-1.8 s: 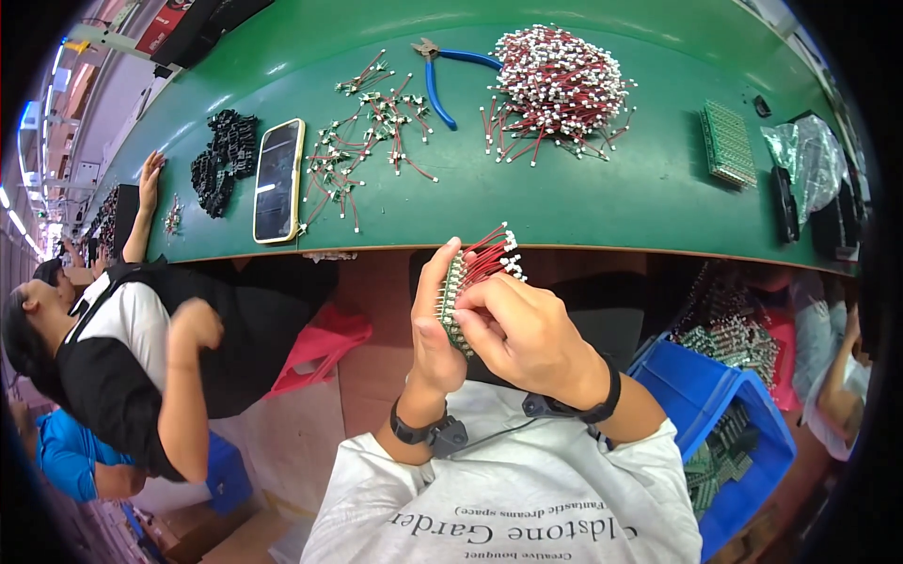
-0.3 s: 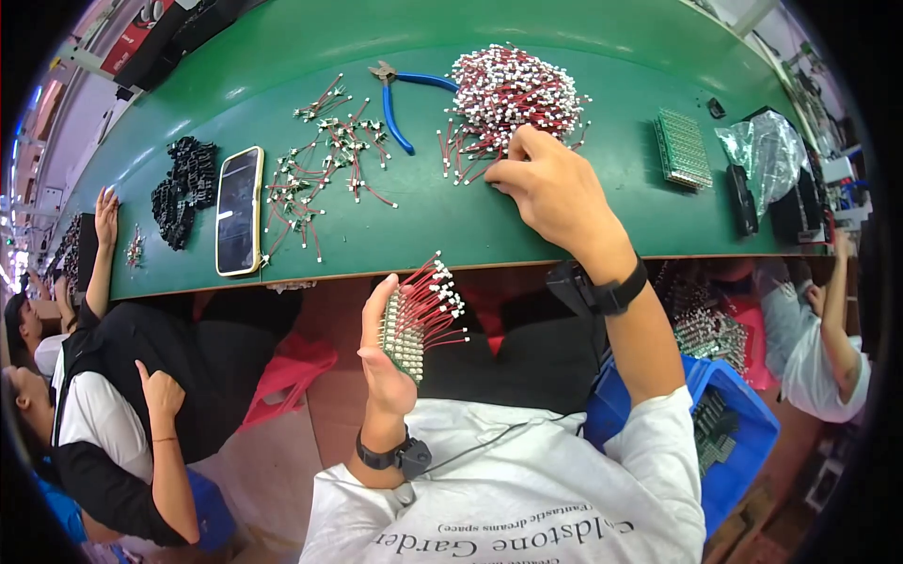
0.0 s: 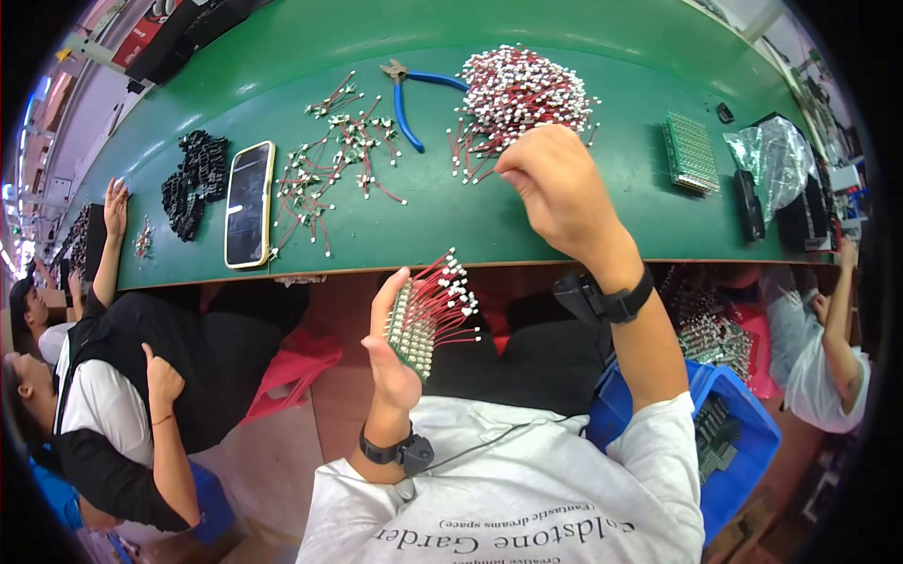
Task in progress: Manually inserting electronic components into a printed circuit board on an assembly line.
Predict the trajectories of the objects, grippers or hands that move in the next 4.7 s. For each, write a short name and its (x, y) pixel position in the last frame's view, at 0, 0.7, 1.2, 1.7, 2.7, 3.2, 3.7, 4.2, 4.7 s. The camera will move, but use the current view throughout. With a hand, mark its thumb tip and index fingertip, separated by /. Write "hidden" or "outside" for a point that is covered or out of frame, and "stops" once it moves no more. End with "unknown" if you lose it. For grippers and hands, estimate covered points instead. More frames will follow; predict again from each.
green circuit board with red wires: (411, 330) (419, 311) (421, 315) (415, 327) (382, 325) (406, 318) stops
red wire with white connectors: hidden hidden hidden hidden (467, 240) (433, 312) (428, 332) hidden hidden
left hand: (359, 339)/(401, 267) (379, 343)/(415, 258) (396, 350)/(416, 264) (392, 357)/(412, 276) (304, 327)/(365, 262) (343, 341)/(394, 258) (365, 334)/(412, 257) (357, 328)/(413, 259) (368, 333)/(413, 260)
right hand: (508, 176)/(507, 171) (439, 338)/(441, 332) (441, 342)/(447, 337) (430, 342)/(441, 339) (476, 244)/(474, 239) (426, 326)/(426, 315) (437, 333)/(445, 328) (438, 326)/(443, 317) (434, 328)/(436, 318)

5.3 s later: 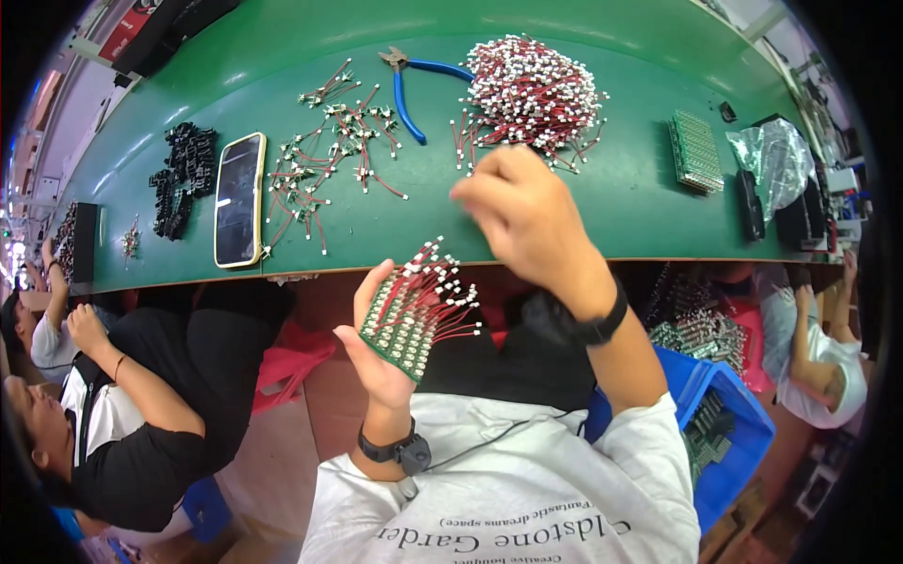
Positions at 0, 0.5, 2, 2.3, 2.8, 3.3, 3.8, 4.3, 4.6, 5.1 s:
green circuit board with red wires: (401, 324) (397, 326) (443, 320) (436, 324) (428, 322) (406, 322) (399, 334) (400, 332) (400, 329) (422, 315)
red wire with white connectors: hidden (486, 183) (463, 332) hidden hidden hidden hidden hidden hidden hidden
red wire with white connectors: hidden hidden hidden hidden hidden hidden hidden (469, 168) (487, 152) (487, 312)
left hand: (328, 327)/(384, 261) (319, 333)/(379, 263) (415, 343)/(427, 261) (409, 347)/(422, 263) (398, 346)/(419, 262) (357, 337)/(403, 259) (338, 342)/(385, 268) (334, 338)/(382, 266) (327, 335)/(380, 263) (343, 331)/(396, 250)
right hand: (473, 206)/(466, 197) (490, 174)/(482, 170) (459, 343)/(465, 332) (458, 342)/(457, 334) (453, 338)/(446, 327) (437, 309)/(432, 300) (487, 168)/(485, 163) (476, 171)/(477, 166) (502, 152)/(497, 140) (469, 351)/(469, 346)

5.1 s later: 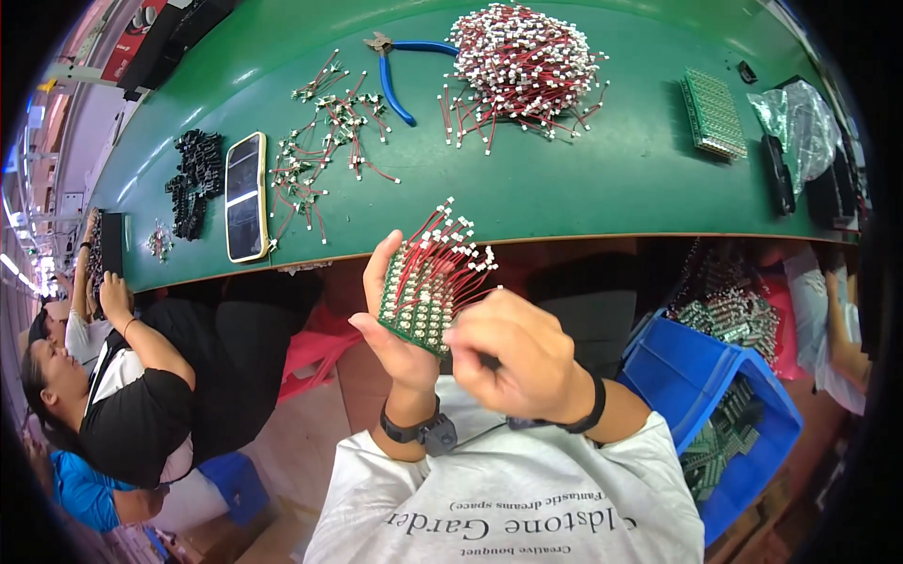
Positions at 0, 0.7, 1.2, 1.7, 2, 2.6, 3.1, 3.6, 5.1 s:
green circuit board with red wires: (418, 299) (411, 308) (420, 311) (382, 316) (388, 319) (407, 305) (423, 297) (411, 305) (397, 319)
red wire with white connectors: (477, 296) (441, 318) hidden hidden hidden hidden hidden hidden hidden
red wire with white connectors: hidden hidden hidden (493, 140) (484, 146) (426, 330) (453, 314) (436, 319) hidden
left hand: (336, 319)/(392, 234) (357, 344)/(396, 244) (376, 345)/(415, 253) (328, 338)/(363, 255) (329, 330)/(373, 254) (343, 327)/(391, 240) (354, 340)/(399, 242) (360, 335)/(400, 245) (330, 318)/(389, 256)
right hand: (461, 337)/(454, 332) (435, 327)/(439, 315) (443, 323)/(433, 306) (505, 166)/(493, 156) (499, 153)/(495, 149) (436, 336)/(436, 324) (453, 338)/(452, 325) (439, 338)/(442, 331) (484, 135)/(477, 129)

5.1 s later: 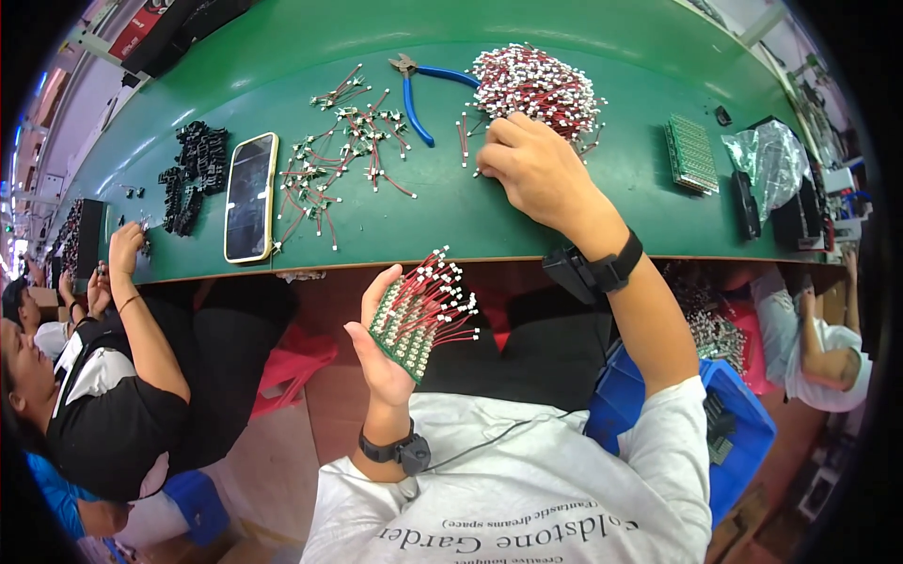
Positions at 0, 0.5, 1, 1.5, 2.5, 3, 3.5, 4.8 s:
green circuit board with red wires: (404, 327) (402, 320) (430, 319) (432, 315) (380, 328) (406, 316) (412, 309) (419, 306)
red wire with white connectors: (480, 168) (474, 309) (455, 316) (454, 317) hidden hidden hidden hidden
red wire with white connectors: hidden hidden hidden hidden (488, 164) (504, 196) (539, 148) (442, 311)
left hand: (339, 323)/(396, 267) (324, 314)/(383, 257) (365, 335)/(405, 257) (385, 340)/(414, 256) (311, 335)/(360, 269) (331, 317)/(382, 252) (337, 310)/(385, 245) (374, 328)/(398, 247)
right hand: (493, 161)/(489, 155) (486, 305)/(475, 296) (449, 332)/(451, 322) (454, 333)/(455, 322) (496, 157)/(495, 149) (512, 187)/(504, 187) (541, 123)/(533, 122) (440, 333)/(439, 324)

